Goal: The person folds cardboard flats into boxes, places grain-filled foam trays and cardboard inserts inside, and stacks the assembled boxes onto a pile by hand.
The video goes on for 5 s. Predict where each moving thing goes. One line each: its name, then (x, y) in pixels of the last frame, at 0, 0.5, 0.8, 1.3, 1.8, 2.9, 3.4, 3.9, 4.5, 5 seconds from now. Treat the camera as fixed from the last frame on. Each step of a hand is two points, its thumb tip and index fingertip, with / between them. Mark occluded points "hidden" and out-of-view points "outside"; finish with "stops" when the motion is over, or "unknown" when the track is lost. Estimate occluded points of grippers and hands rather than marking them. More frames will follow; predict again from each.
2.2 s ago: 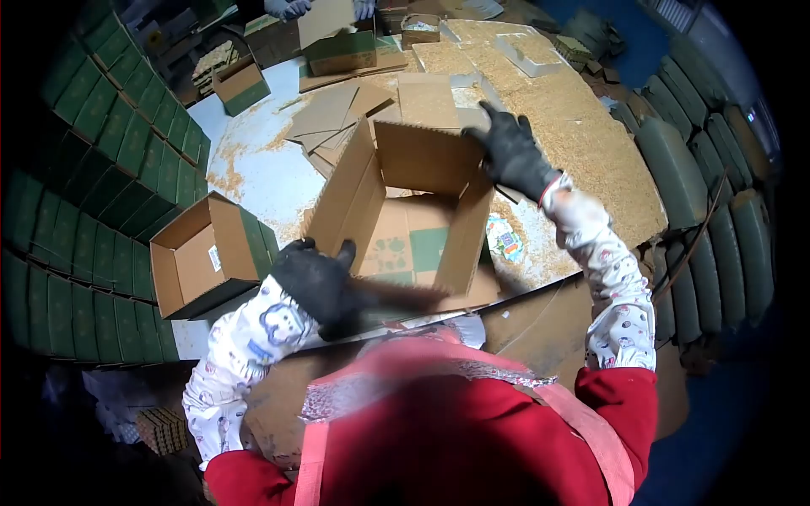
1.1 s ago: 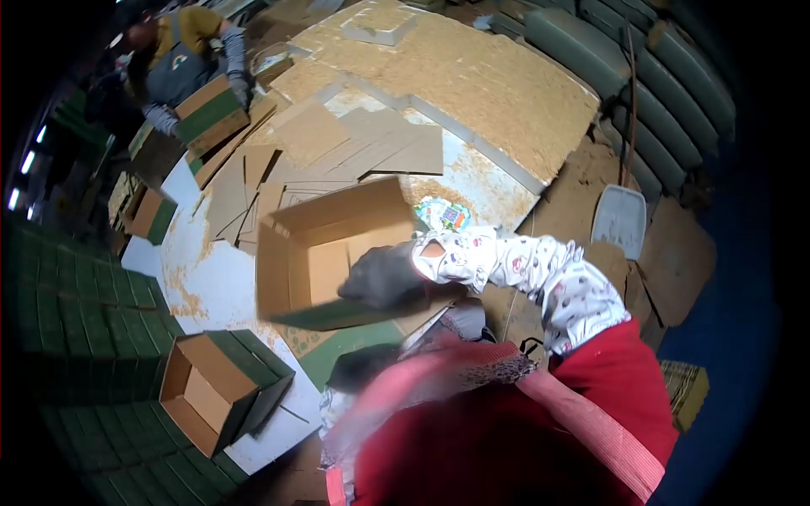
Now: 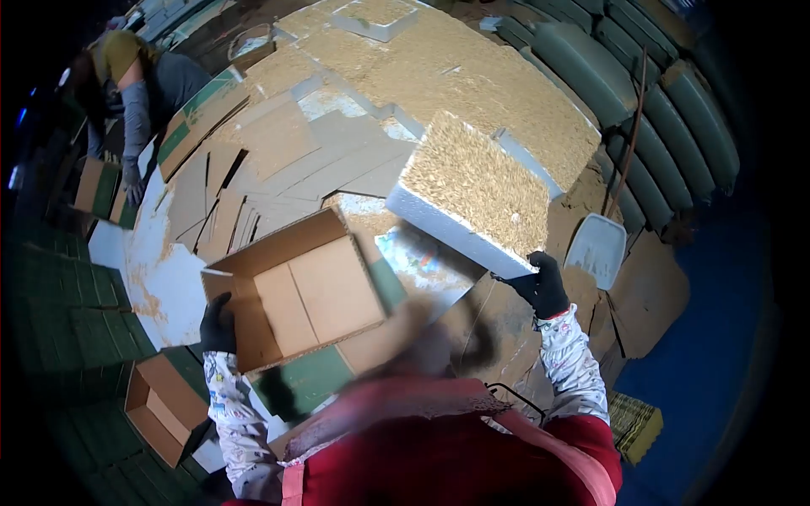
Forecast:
green and brown cardboard box: (297, 293) (312, 307) stops
grain-filled white foam tray: (475, 192) (272, 256) (310, 286) (350, 289) (350, 289) (350, 289) (350, 289) hidden hidden hidden
flat cardboard insert sheet: hidden hidden (183, 271) (224, 221) (202, 199) (307, 294) (314, 294) (310, 295) (303, 302) (308, 318)
colorful printed card: hidden hidden hidden hidden hidden hidden (410, 252) (406, 250) (403, 242) (314, 291)
left hand: (226, 314)/(225, 295) (196, 289)/(216, 269) (212, 301)/(214, 276) (220, 245)/(227, 252) (193, 219)/(197, 209) (296, 357)/(298, 348) (289, 348)/(284, 325) (288, 355)/(292, 318) (287, 354)/(289, 319) (282, 347)/(249, 316)
right hand: (511, 278)/(522, 262) (368, 312)/(347, 301) (371, 330)/(348, 283) (358, 305)/(358, 283) (378, 202)/(378, 186) (411, 263)/(418, 245) (416, 266)/(417, 241) (414, 254)/(415, 247) (410, 235)/(411, 232) (359, 282)/(363, 246)

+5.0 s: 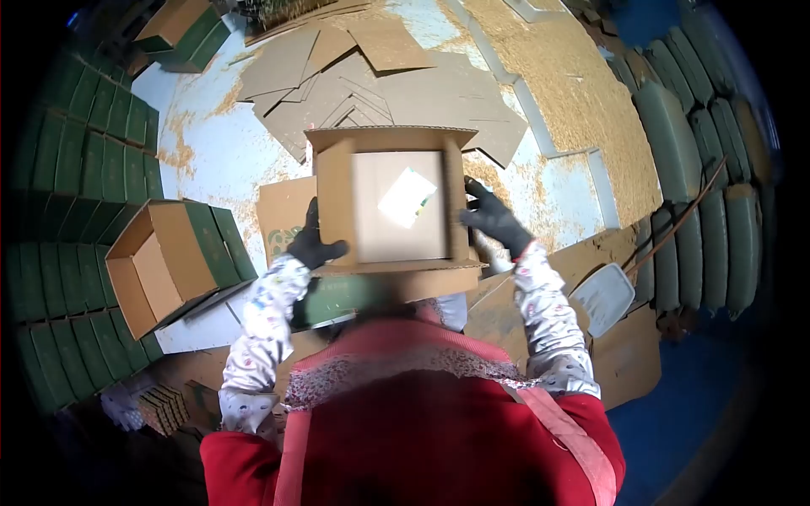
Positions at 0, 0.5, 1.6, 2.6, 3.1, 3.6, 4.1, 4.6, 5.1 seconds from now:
green and brown cardboard box: (395, 209) (311, 204) (154, 230) stops
green and brown cardboard box: (342, 293) (342, 293) (373, 235) (402, 271) (393, 230) (373, 224) (428, 203) (402, 201) (422, 194)
grain-filled white foam tray: hidden hidden hidden hidden (607, 120) (607, 120) (607, 120) (556, 110) (567, 107)
flat cardboard insert sheet: (395, 221) (293, 220) (137, 242) stops
colorful printed card: (408, 199) (329, 211) (151, 237) stops
left hand: (338, 242)/(314, 196) (176, 335)/(172, 304) (262, 287)/(262, 278) (435, 332)/(423, 333) (416, 266)/(407, 218) (368, 255)/(315, 214) (398, 251)/(391, 212) (351, 199)/(352, 190) (371, 193)/(364, 175)
right hand: (458, 210)/(468, 180) (379, 207)/(366, 205) (422, 209)/(437, 191) (457, 259)/(418, 211) (446, 219)/(435, 204) (460, 201)/(463, 175) (476, 266)/(456, 258) (566, 140)/(564, 145) (588, 146)/(591, 136)

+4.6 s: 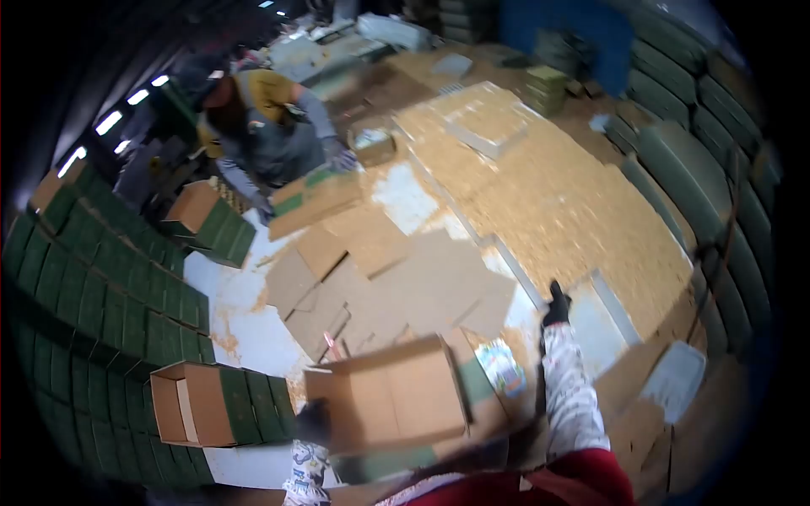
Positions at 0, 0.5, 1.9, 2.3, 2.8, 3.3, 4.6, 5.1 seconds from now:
green and brown cardboard box: (386, 398) (393, 397) (411, 407) (411, 407) (411, 407) (411, 407) (353, 413) (200, 405)
grain-filled white foam tray: (538, 253) (529, 263) (414, 404) (414, 404) (414, 404) (414, 404) hidden hidden
flat cardboard insert sheet: hidden hidden (318, 318) (333, 311) (302, 322) (403, 402) (367, 402) (218, 380)
colorful printed card: hidden hidden hidden (508, 372) (509, 372) (510, 374) (392, 411) (260, 384)
left hand: (323, 411)/(325, 404) (327, 412)/(322, 398) (319, 330)/(306, 339) (322, 330)/(313, 326) (287, 353)/(285, 347) (379, 454)/(391, 448) (304, 452)/(307, 429) (177, 440)/(178, 426)
right hand: (553, 285)/(555, 288) (552, 303)/(560, 284) (423, 397)/(424, 383) (516, 388)/(523, 374) (515, 387)/(519, 375) (514, 389)/(517, 384) (406, 410)/(405, 400) (239, 400)/(241, 392)

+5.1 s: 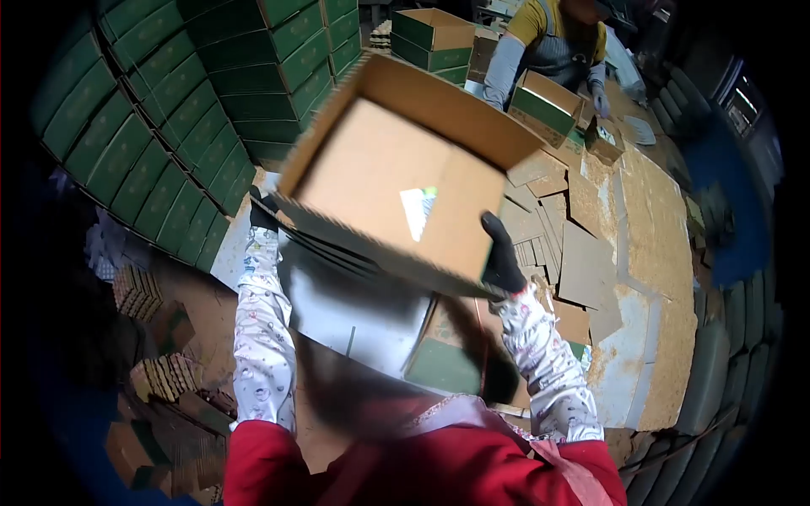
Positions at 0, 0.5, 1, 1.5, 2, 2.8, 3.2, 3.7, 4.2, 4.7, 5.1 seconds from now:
green and brown cardboard box: (399, 177) (338, 137) stops
green and brown cardboard box: (475, 354) (475, 354) (496, 337) (496, 335) (523, 332) (552, 316) (531, 309) (523, 291) (542, 312) (516, 309) (530, 300)
flat cardboard insert sheet: (373, 171) (285, 132) hidden hidden hidden hidden hidden hidden hidden hidden hidden
colorful printed card: (418, 211) (290, 145) hidden hidden hidden hidden hidden hidden hidden hidden hidden
white packing string: hidden (548, 315) (560, 421) (574, 424) (601, 429) (601, 429) (601, 429) hidden hidden hidden hidden
left hand: (249, 190)/(265, 178) (241, 206)/(245, 202) (417, 320)/(413, 298) (423, 293)/(405, 287) (468, 271)/(449, 249) (542, 349)/(552, 298) (536, 327)/(559, 298) (523, 262)/(533, 223) (515, 278)/(525, 253) (479, 280)/(478, 271) (506, 275)/(503, 269)
right hand: (489, 212)/(465, 204) (421, 277)/(426, 250) (570, 435)/(579, 431) (563, 348)/(584, 340) (608, 367)/(585, 354) (620, 312)/(623, 280) (568, 288)/(569, 278) (575, 336)/(582, 331) (548, 371)/(538, 357) (639, 260)/(632, 268) (639, 264)/(653, 254)

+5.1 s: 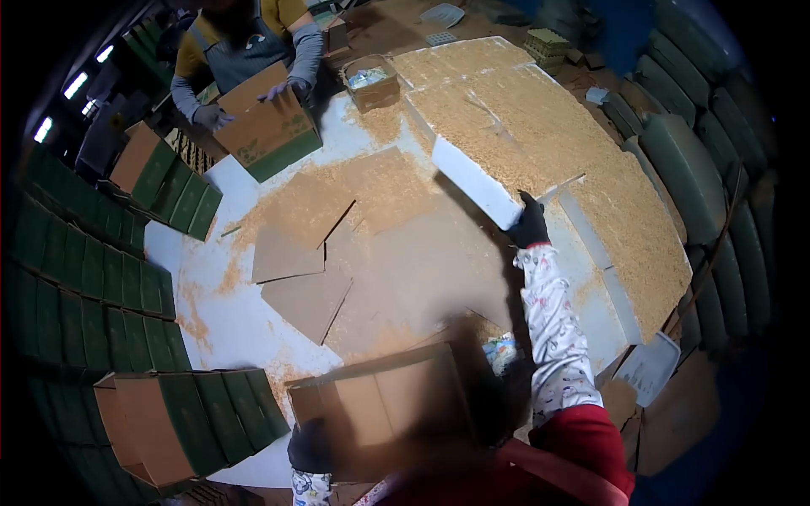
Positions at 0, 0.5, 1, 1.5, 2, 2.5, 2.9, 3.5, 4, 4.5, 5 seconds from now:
green and brown cardboard box: (380, 411) (396, 419) (396, 419) (396, 419) (396, 419) (396, 419) (396, 419) (396, 402) (331, 424) (121, 399) (117, 384)
green and brown cardboard box: outside outside outside outside outside outside outside outside outside outside (382, 429)
grain-filled white foam tray: (500, 171) (367, 383) (399, 407) (399, 407) (399, 407) (399, 407) hidden hidden hidden hidden hidden
flat cardboard insert sheet: (306, 304) (306, 304) (306, 304) (306, 304) (313, 300) (246, 340) (395, 419) (388, 408) (308, 427) (106, 423) hidden
colorful printed card: hidden hidden hidden hidden (508, 361) (511, 360) (423, 443) (407, 421) (360, 443) hidden hidden
left hand: (323, 434)/(320, 424) (285, 394)/(296, 374) (271, 377)/(277, 359) (333, 320)/(309, 295) (332, 307)/(321, 294) (224, 396)/(186, 365) (357, 435)/(337, 408) (362, 441)/(339, 411) outside/(219, 488) (145, 439)/(147, 431) (286, 450)/(281, 446)
right hand: (506, 220)/(517, 192) (446, 462)/(432, 462) (444, 451)/(447, 408) (430, 440)/(436, 417) (512, 380)/(525, 368) (517, 374)/(520, 367) (450, 458)/(448, 453) (434, 429)/(461, 375) (399, 446)/(377, 437) (127, 420)/(115, 391) (432, 377)/(449, 351)

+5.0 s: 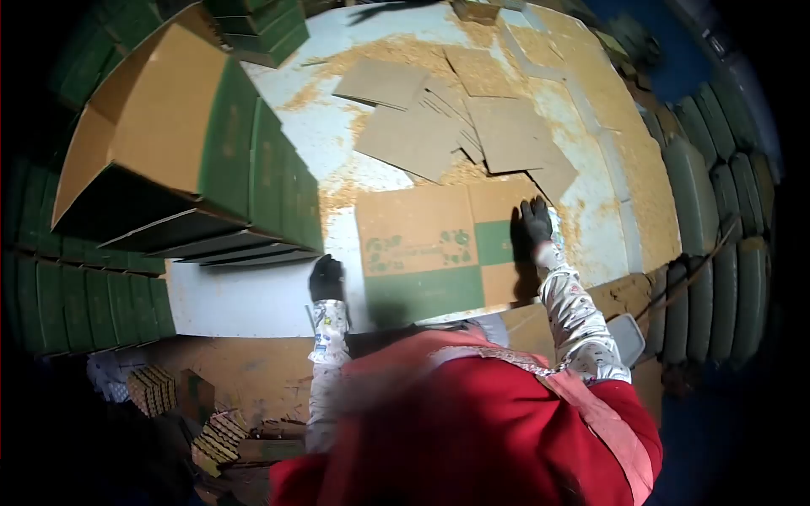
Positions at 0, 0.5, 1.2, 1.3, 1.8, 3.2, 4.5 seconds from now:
green and brown cardboard box: (445, 250) (476, 246) (480, 242) (463, 233) (442, 216) (432, 213) (482, 208)
grain-filled white foam tray: (652, 234) (652, 234) (652, 234) (652, 234) (652, 234) (652, 243) (480, 206)
left hand: (326, 265)/(319, 261) (424, 233)/(388, 215) (480, 287)/(482, 216) (479, 269)/(484, 220) (418, 229)/(400, 183) (376, 196)/(385, 188) (387, 145)/(361, 132)
right hand: (507, 204)/(522, 188) (572, 237)/(549, 233) (556, 226)/(544, 207) (529, 235)/(516, 221) (514, 231)/(520, 214) (630, 292)/(646, 280) (531, 234)/(532, 222)

